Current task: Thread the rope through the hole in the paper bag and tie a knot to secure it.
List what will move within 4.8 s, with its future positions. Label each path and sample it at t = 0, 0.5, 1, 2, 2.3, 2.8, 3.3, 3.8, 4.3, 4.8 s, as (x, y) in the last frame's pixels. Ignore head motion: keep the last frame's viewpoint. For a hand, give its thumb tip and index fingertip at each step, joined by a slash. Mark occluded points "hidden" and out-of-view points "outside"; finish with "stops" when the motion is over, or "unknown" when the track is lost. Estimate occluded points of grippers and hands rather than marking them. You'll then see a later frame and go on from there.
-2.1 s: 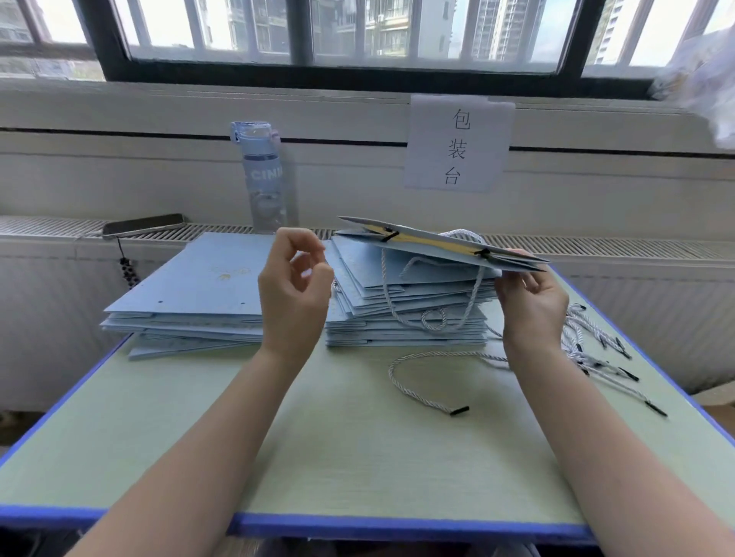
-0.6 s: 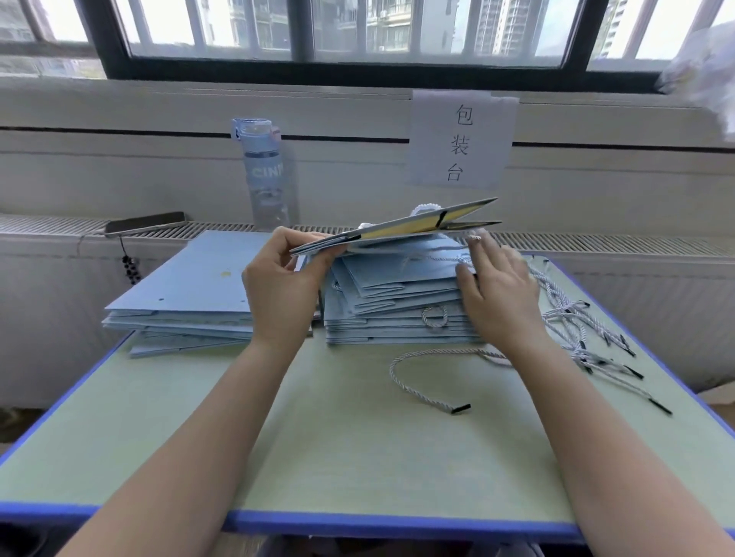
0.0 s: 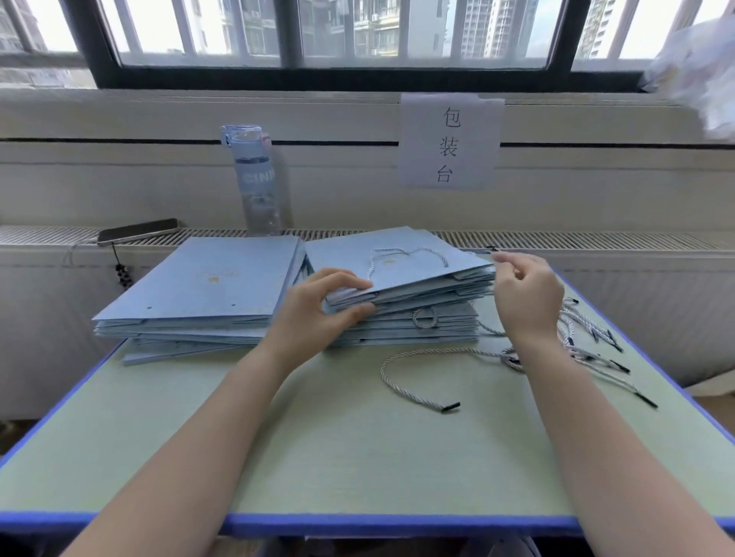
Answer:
stack of blue paper bags with handles: (402, 308) (400, 303) (398, 297) (391, 288) (396, 301) (402, 323) stops
stack of blue paper bags without handles: (201, 315) (201, 315) (201, 315) (201, 315) (201, 315) (201, 315) (216, 315) (189, 325) (119, 262) (388, 239)
light blue paper bag: (211, 278) (211, 278) (211, 278) (211, 278) (211, 278) (211, 278) (229, 275) (202, 283) (132, 213) (385, 201)
left hand: (374, 306)/(373, 288) (374, 303)/(376, 284) (362, 303)/(347, 272) (355, 304)/(337, 279) (365, 308)/(335, 285) (280, 266)/(252, 234) (174, 286)/(163, 301) (149, 317)/(145, 303) (57, 266)/(54, 231) (323, 224)/(324, 210)
right hand: (509, 263)/(495, 253) (461, 273)/(468, 259) (461, 275)/(467, 268) (453, 281)/(464, 275) (454, 278)/(470, 275) (437, 244)/(442, 212) (254, 299)/(286, 285) (235, 310)/(257, 287) (193, 246)/(240, 204) (432, 229)/(441, 230)

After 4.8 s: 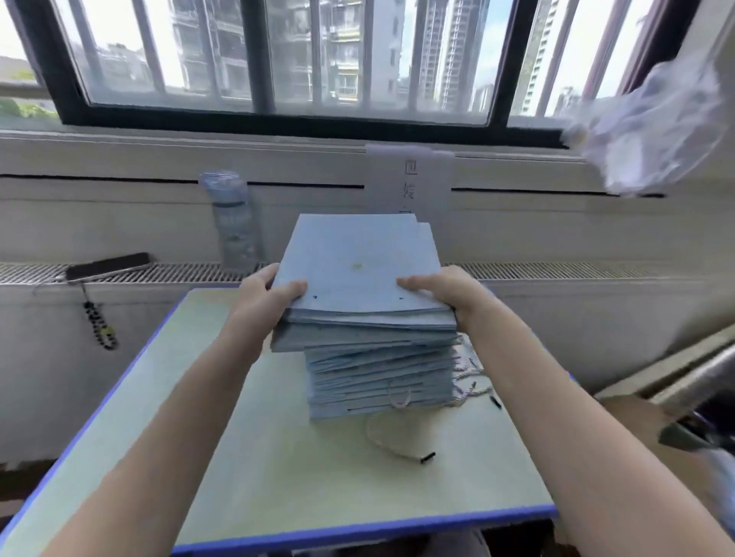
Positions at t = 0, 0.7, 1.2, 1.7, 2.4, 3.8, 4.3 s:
stack of blue paper bags with handles: (381, 377) (382, 393) (280, 381) (196, 361) stops
stack of blue paper bags without handles: (363, 299) (376, 337) (274, 327) (188, 296) (396, 328) (375, 347) (375, 347)
light blue paper bag: (358, 263) (374, 306) (285, 295) (205, 264) (391, 293) (373, 310) (373, 310)
left hand: (308, 284)/(308, 270) (316, 324)/(327, 337) (215, 315)/(223, 322) (124, 291)/(150, 298) (329, 295)/(333, 289) (371, 335)/(347, 293) (367, 352)/(357, 333)
right hand: (397, 286)/(404, 283) (408, 325)/(417, 333) (307, 315)/(329, 327) (233, 272)/(246, 273) (432, 315)/(426, 300) (458, 329)/(439, 311) (454, 329)/(451, 330)

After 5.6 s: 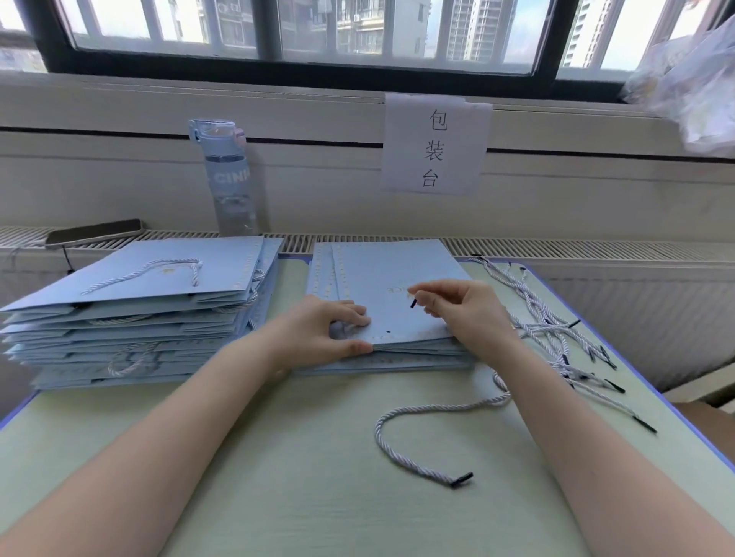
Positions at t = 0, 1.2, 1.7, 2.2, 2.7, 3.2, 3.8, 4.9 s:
light blue paper bag: (397, 289) (398, 284) (397, 285) (389, 273) (388, 270) (391, 290) (394, 285) (394, 275)
white twisted rope with black tips: (505, 322) (489, 318) (481, 320) (489, 290) (466, 264) (448, 280) (467, 286) (469, 268)
left hand: (368, 349)/(372, 319) (381, 342)/(374, 337) (383, 332)/(374, 332) (368, 301)/(368, 284) (372, 299)/(374, 296) (389, 351)/(378, 352) (387, 345)/(376, 342) (373, 304)/(380, 302)
right hand: (417, 292)/(408, 290) (395, 315)/(387, 315) (389, 314)/(377, 326) (408, 288)/(399, 280) (391, 300)/(389, 279) (408, 312)/(386, 290) (400, 319)/(390, 322) (423, 275)/(410, 267)

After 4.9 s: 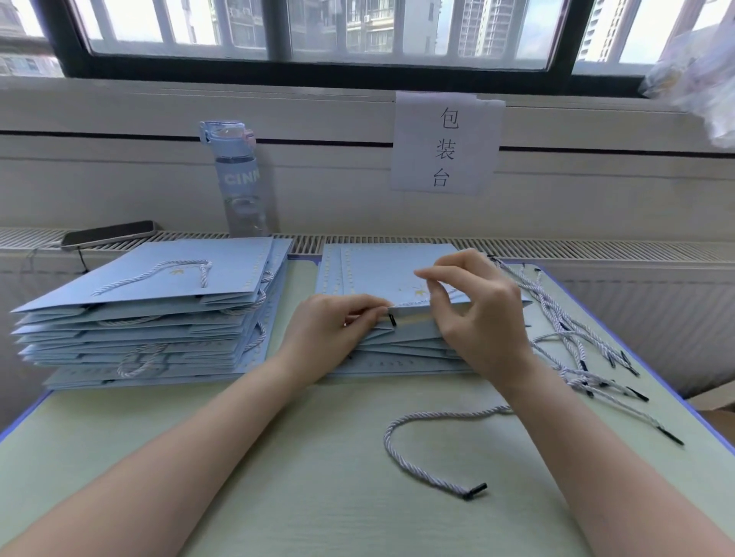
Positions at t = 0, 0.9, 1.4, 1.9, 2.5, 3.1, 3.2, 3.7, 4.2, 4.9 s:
light blue paper bag: (404, 277) (412, 276) (403, 282) (414, 287) (401, 277) (387, 276) (387, 276) (387, 276) (386, 281) (392, 293)
white twisted rope with black tips: (482, 270) (473, 282) (428, 304) (434, 326) (424, 283) (399, 301) (393, 282) (384, 299) (399, 295) (395, 276)
left hand: (383, 307)/(390, 305) (382, 307)/(388, 300) (374, 310)/(382, 310) (359, 299)/(366, 306) (306, 287)/(332, 274) (400, 309)/(400, 299) (371, 282)/(371, 280) (319, 276)/(336, 263) (384, 330)/(380, 323) (394, 333)/(388, 338)
right hand: (434, 277)/(421, 269) (397, 315)/(389, 316) (436, 270)/(425, 265) (437, 315)/(425, 320) (457, 282)/(461, 289) (400, 301)/(403, 293) (419, 292)/(411, 282) (431, 308)/(420, 307) (434, 309)/(433, 305) (421, 315)/(418, 316)

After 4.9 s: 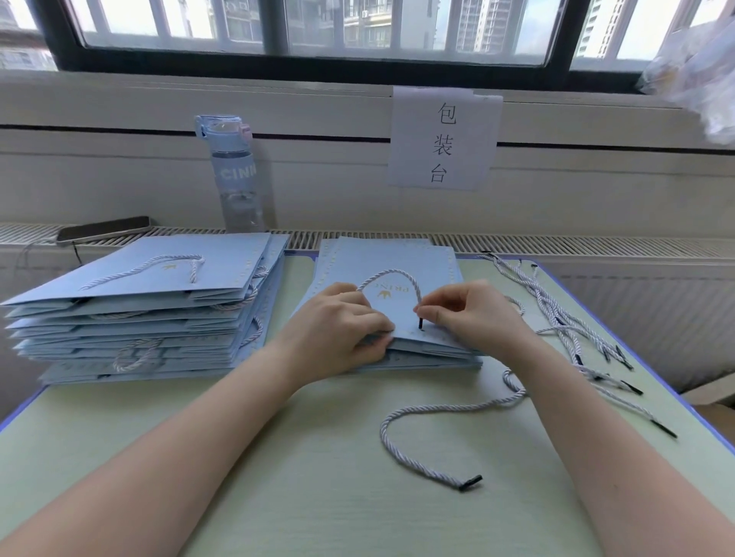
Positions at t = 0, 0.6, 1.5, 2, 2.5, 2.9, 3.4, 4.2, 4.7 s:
light blue paper bag: (388, 287) (384, 285) (377, 271) (368, 269) (371, 269) (379, 263) (382, 274) (391, 281) (381, 278)
white twisted rope with black tips: (392, 271) (387, 275) (368, 275) (338, 246) (328, 257) (398, 305) (411, 270) (435, 299) (404, 281)
left hand: (390, 328)/(385, 333) (387, 314)/(383, 314) (368, 286)/(364, 285) (390, 301)/(387, 299) (391, 301)/(389, 302) (382, 295)/(372, 277) (367, 288)/(365, 287) (372, 312)/(376, 315) (391, 334)/(382, 295)
right hand: (417, 309)/(414, 310) (422, 300)/(419, 311) (408, 300)/(403, 289) (415, 284)/(411, 300) (404, 288)/(396, 297) (413, 286)/(401, 279) (436, 275)/(427, 267) (471, 302)/(471, 272) (447, 282)/(445, 260)

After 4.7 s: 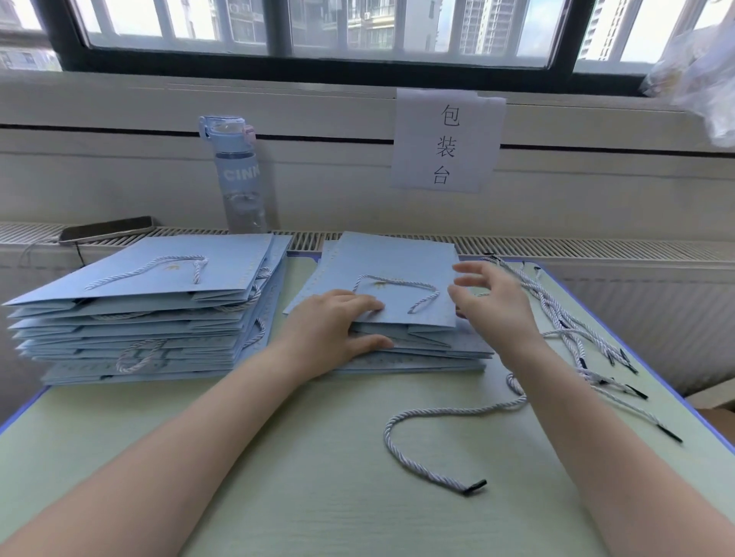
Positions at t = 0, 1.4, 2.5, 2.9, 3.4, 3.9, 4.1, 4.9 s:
light blue paper bag: (385, 280) (438, 263) (406, 278) (405, 278) stops
white twisted rope with black tips: (408, 284) (415, 288) (463, 330) (463, 330) (463, 330) (463, 330) (463, 330) hidden
white twisted rope with black tips: hidden hidden (502, 299) (517, 304) (428, 332) (422, 282) (439, 270) (509, 324)
left hand: (395, 336)/(386, 297) (384, 290)/(362, 233) (369, 309)/(372, 303) (370, 310)/(373, 304) (408, 324)/(406, 299) (410, 314)/(408, 317) (379, 288)/(392, 276) (390, 297)/(387, 289)
right hand: (451, 285)/(449, 262) (459, 278)/(433, 263) (515, 308)/(493, 292) (534, 316)/(508, 309) (412, 302)/(405, 289) (435, 272)/(434, 264) (492, 256)/(487, 248) (415, 286)/(409, 286)

